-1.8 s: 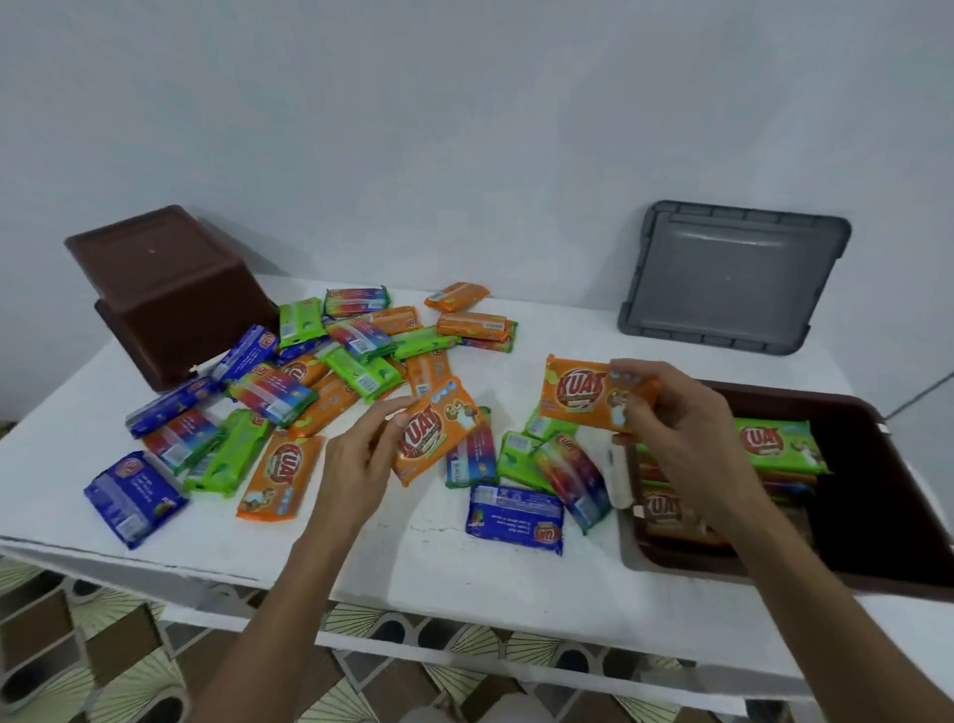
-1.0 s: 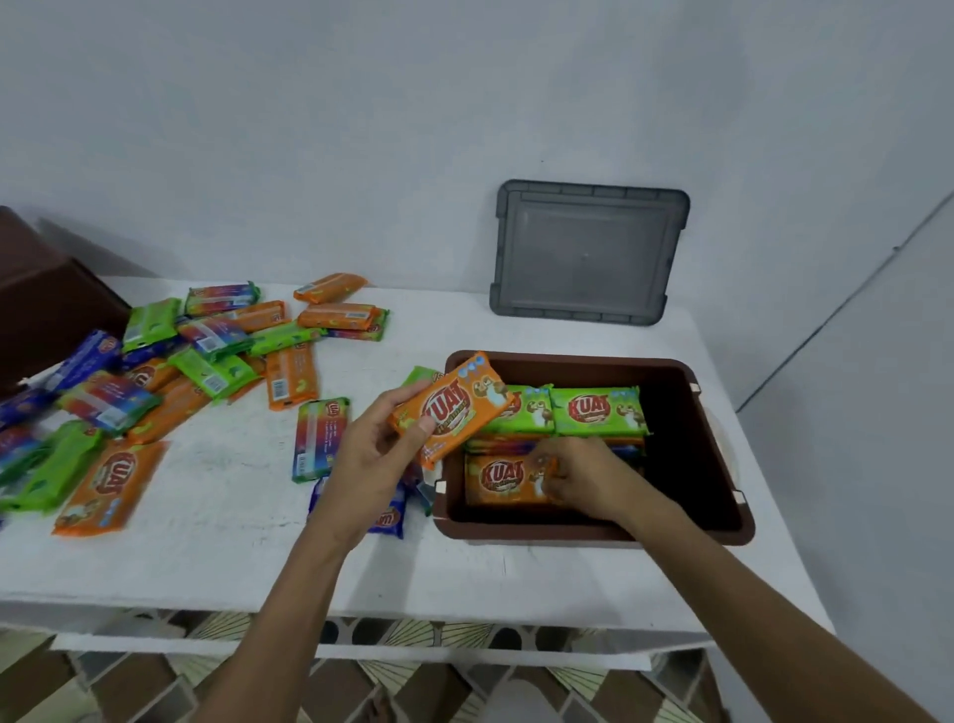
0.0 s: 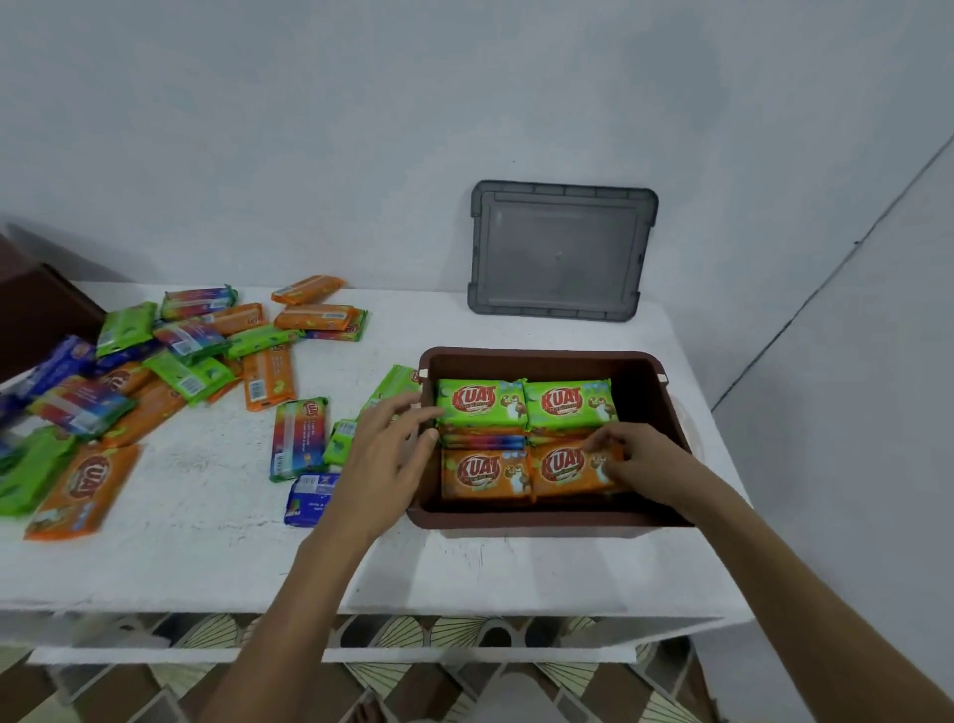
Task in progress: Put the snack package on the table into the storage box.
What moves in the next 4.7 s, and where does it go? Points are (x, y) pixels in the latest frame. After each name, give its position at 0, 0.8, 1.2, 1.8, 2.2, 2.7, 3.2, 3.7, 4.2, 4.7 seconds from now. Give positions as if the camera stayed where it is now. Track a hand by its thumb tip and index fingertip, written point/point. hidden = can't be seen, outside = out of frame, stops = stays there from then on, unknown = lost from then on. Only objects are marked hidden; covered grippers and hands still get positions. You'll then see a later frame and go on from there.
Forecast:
blue snack package: (315, 499) (315, 499) (319, 503) (304, 482) (322, 433) (489, 428) (496, 462) (470, 466) stops
rainbow snack package: (298, 437) (298, 437) (295, 439) (275, 471) (259, 461) (320, 429) (404, 445) (417, 427) (579, 456) (564, 466)
left hand: (429, 427)/(436, 407) (253, 444)/(281, 410) (275, 446)/(312, 409) (251, 486)/(279, 435) (248, 473)/(258, 436) (275, 386)/(291, 377) (385, 430)/(379, 411) (406, 429)/(392, 392) (431, 440)/(438, 411) (387, 450)/(407, 430)
right hand: (609, 469)/(586, 456) (325, 470)/(306, 443) (333, 523)/(304, 487) (298, 518)/(286, 445) (337, 443)/(338, 403) (511, 429)/(506, 389) (509, 467)/(498, 438) (492, 413)/(487, 387) (601, 453)/(590, 436) (565, 435)/(570, 418)

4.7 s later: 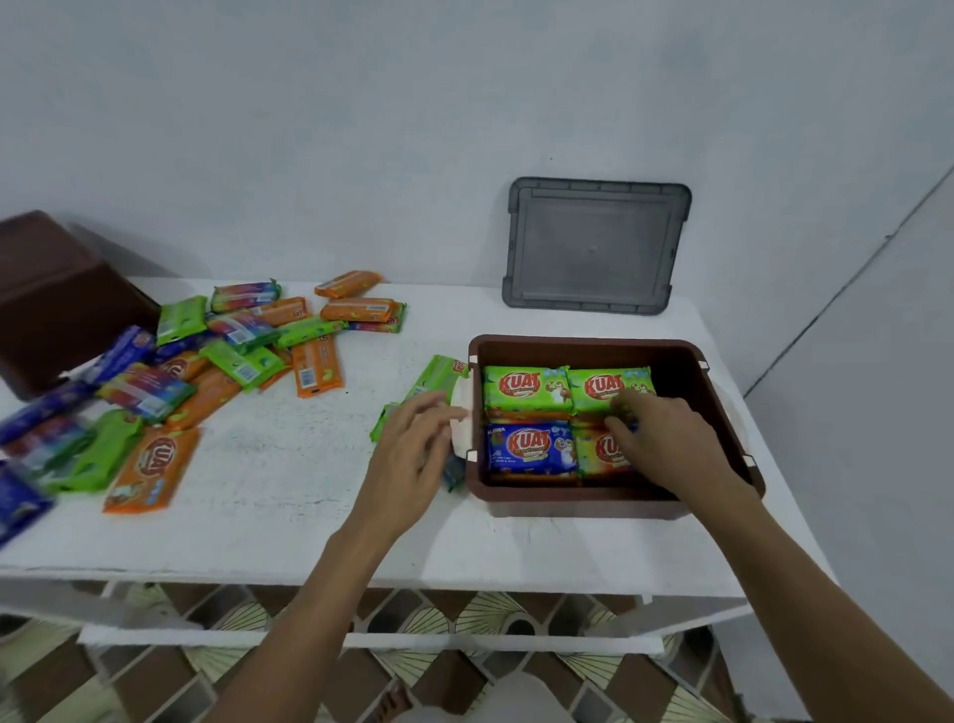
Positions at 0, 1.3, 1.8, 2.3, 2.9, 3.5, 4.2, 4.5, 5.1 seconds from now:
rainbow snack package: (453, 470) (388, 392) (504, 365) (548, 428) (529, 438) (533, 446) stops
green snack package: (383, 425) (351, 407) (394, 375) (479, 377) (484, 382) (585, 401) (616, 442) stops
left hand: (444, 429)/(462, 411) (331, 398)/(341, 406) (358, 355)/(372, 351) (456, 370)/(457, 354) (461, 377)/(461, 351) (524, 334)/(520, 324) (478, 398)/(488, 395) (447, 402)/(462, 391) (322, 377)/(321, 351)
right hand: (612, 417)/(614, 402) (376, 395)/(375, 358) (502, 374)/(500, 337) (559, 415)/(555, 409) (529, 429)/(537, 398) (594, 400)/(587, 338) (618, 443)/(630, 422) (549, 384)/(555, 361) (390, 383)/(408, 363)

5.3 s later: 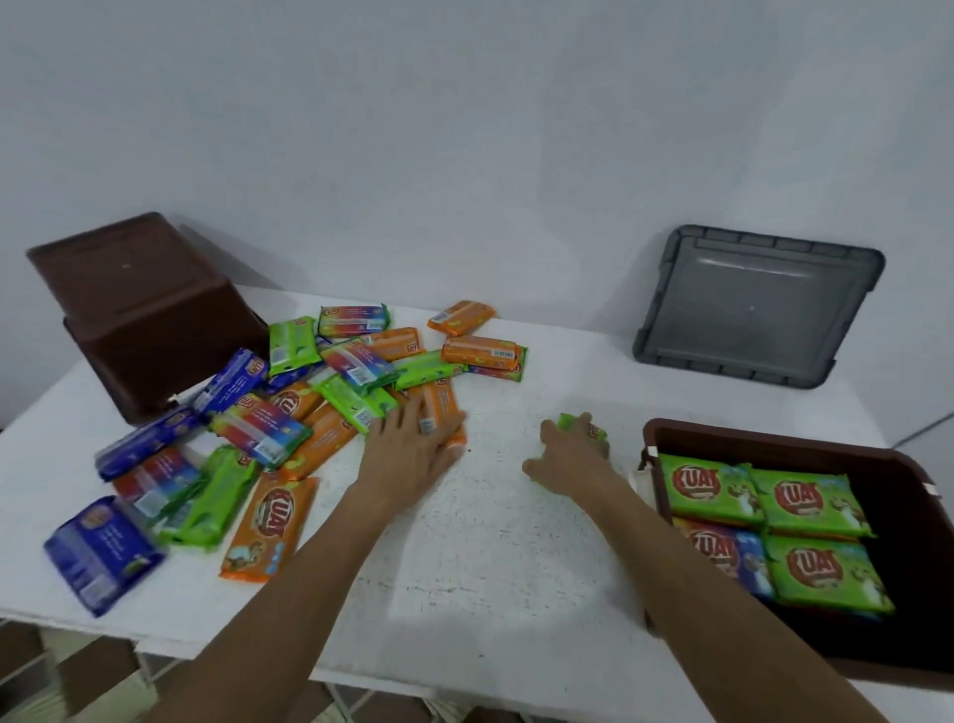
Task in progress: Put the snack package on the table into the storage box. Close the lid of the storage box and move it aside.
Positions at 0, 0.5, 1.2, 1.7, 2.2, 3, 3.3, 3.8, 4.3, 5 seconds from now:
green snack package: (583, 435) (553, 423) (778, 515) (716, 546) stops
orange snack package: (438, 411) (436, 402) (614, 429) (659, 462) (733, 488) (844, 561) (816, 564) (826, 567) stops
gray plastic lid: (757, 307) (757, 307) (757, 307) (757, 307) (757, 307) (757, 307) (757, 307) (757, 307) (757, 309) (781, 325)
left hand: (459, 445)/(455, 409) (448, 432)/(452, 408) (608, 448)/(601, 409) (656, 481)/(646, 439) (734, 482)/(713, 430) (745, 499)/(749, 485) (741, 501)/(734, 485) (742, 468)/(750, 458) (681, 302)/(658, 302) (663, 273)/(676, 309)
right hand: (527, 465)/(547, 435) (569, 419)/(553, 400) (822, 524)/(803, 486) (748, 555)/(718, 501) (810, 503)/(824, 436) (895, 560)/(889, 539) (862, 564)/(864, 547) (907, 481)/(899, 473) (899, 314)/(872, 330) (952, 324)/(888, 348)

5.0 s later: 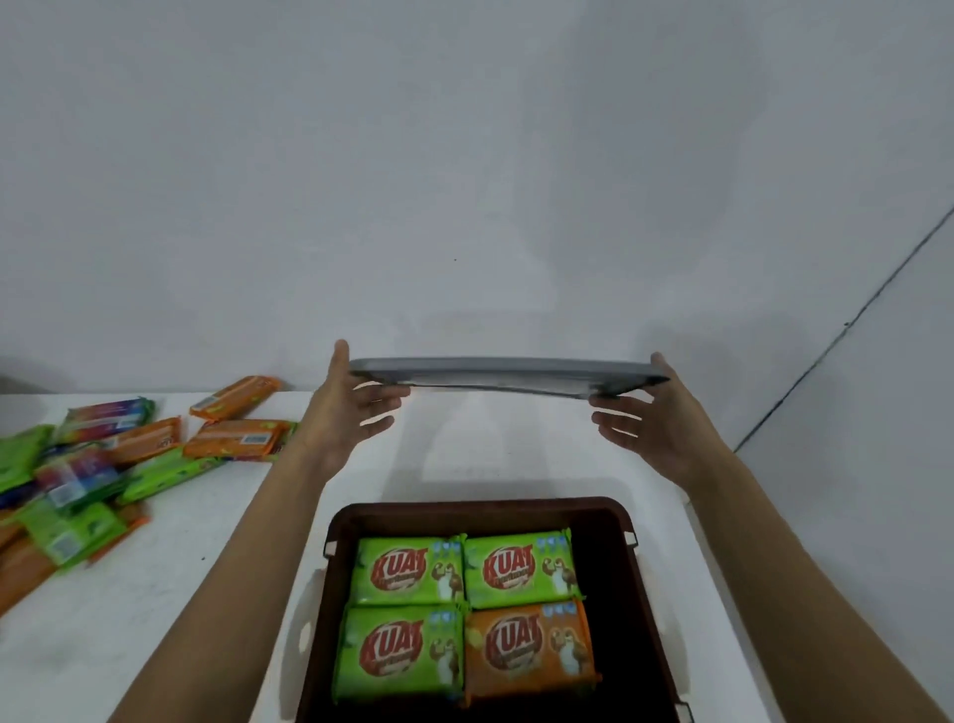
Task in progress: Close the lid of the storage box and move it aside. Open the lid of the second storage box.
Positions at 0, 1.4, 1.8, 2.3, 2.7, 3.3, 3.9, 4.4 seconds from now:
gray plastic lid: (507, 374) (489, 580) (487, 586) (488, 543) (490, 408) (487, 368) (520, 363) (520, 363)
brown storage box: (486, 623) (486, 623) outside (492, 700) (488, 504) (485, 452) (503, 436) (503, 436)
left hand: (348, 345)/(394, 374) (328, 639)/(307, 589) outside/(326, 601) outside/(363, 556) (445, 514)/(385, 402) (453, 452)/(392, 360) (274, 463)/(255, 417) outside
right hand: (645, 357)/(608, 384) (643, 608)/(647, 579) outside/(626, 590) outside/(570, 591) (544, 507)/(557, 435) (534, 438)/(550, 392) (411, 415)/(426, 401) outside

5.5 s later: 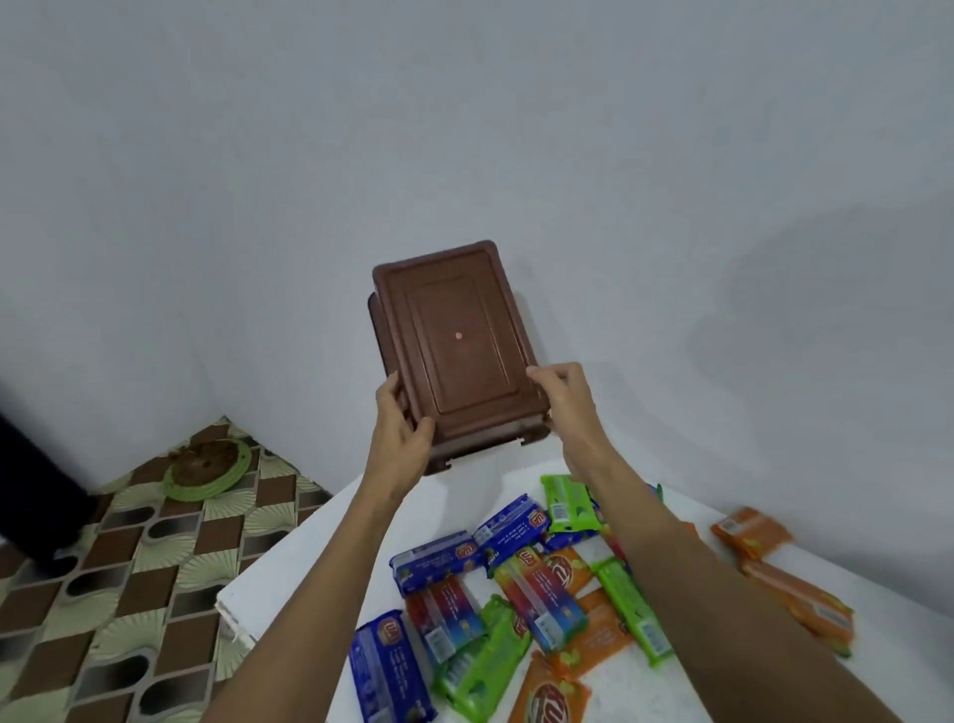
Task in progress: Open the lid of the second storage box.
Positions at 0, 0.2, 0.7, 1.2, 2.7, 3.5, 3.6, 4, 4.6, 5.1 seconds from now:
brown storage box: (458, 350) (515, 335) (691, 638) hidden outside hidden hidden hidden hidden outside
gray plastic lid: hidden hidden (724, 493) outside outside outside outside outside outside outside
left hand: (426, 417)/(404, 372) (444, 422)/(439, 368) (595, 387)/(605, 377) (904, 578)/(891, 496) outside outside outside outside outside outside/(921, 705)
right hand: (527, 367)/(534, 375) (624, 333)/(589, 340) outside/(868, 401) outside outside outside unknown

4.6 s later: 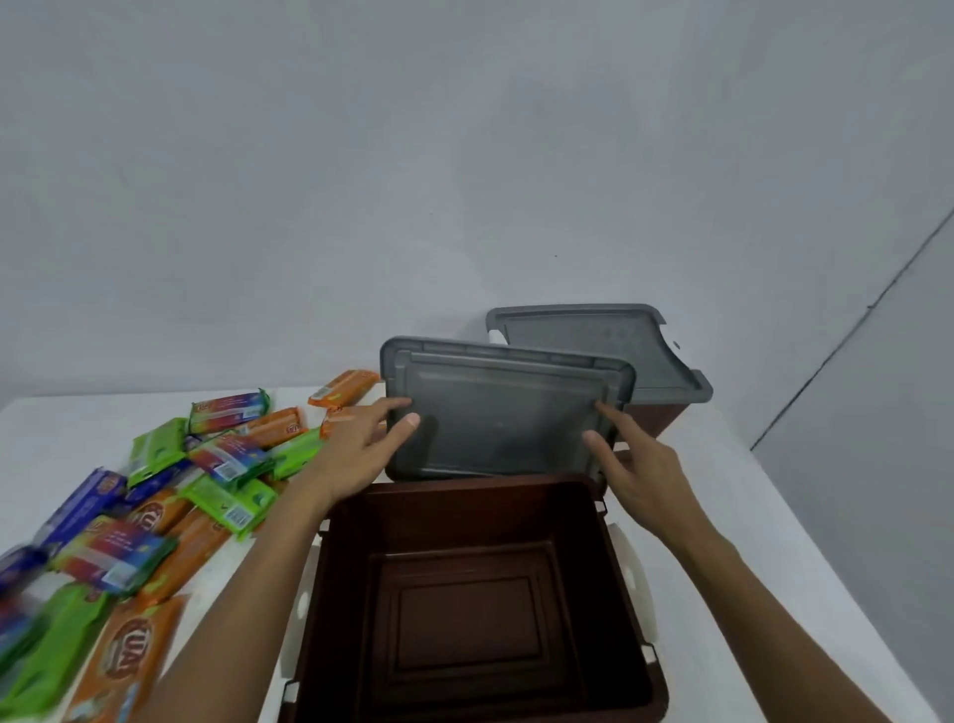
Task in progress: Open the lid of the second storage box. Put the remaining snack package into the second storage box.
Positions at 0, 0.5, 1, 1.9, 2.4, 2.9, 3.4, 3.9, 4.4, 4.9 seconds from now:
brown storage box: (470, 604) (476, 612) (448, 628) (481, 616) stops
orange snack package: (337, 425) (337, 425) (337, 425) (326, 423) (310, 402) (339, 487) (358, 586) (363, 595) (337, 603) (337, 603)
rainbow snack package: (230, 458) (230, 458) (230, 458) (241, 461) (234, 431) (240, 483) (291, 522) (291, 527) (425, 559) (468, 576)
left hand: (416, 417)/(418, 401) (381, 479)/(377, 447) (307, 556)/(294, 498) (199, 469)/(226, 430) (197, 428)/(211, 413) (189, 477)/(206, 460) (248, 524)/(256, 501) (253, 520)/(265, 495) (306, 526)/(313, 479) (288, 582)/(299, 538)
right hand: (588, 437)/(594, 404) (589, 478)/(600, 446) (539, 539)/(552, 483) (365, 430)/(328, 414) (338, 395)/(321, 381) (400, 481)/(392, 457) (395, 556)/(380, 559) (411, 575)/(402, 565) (452, 551)/(447, 514) (487, 565)/(484, 549)

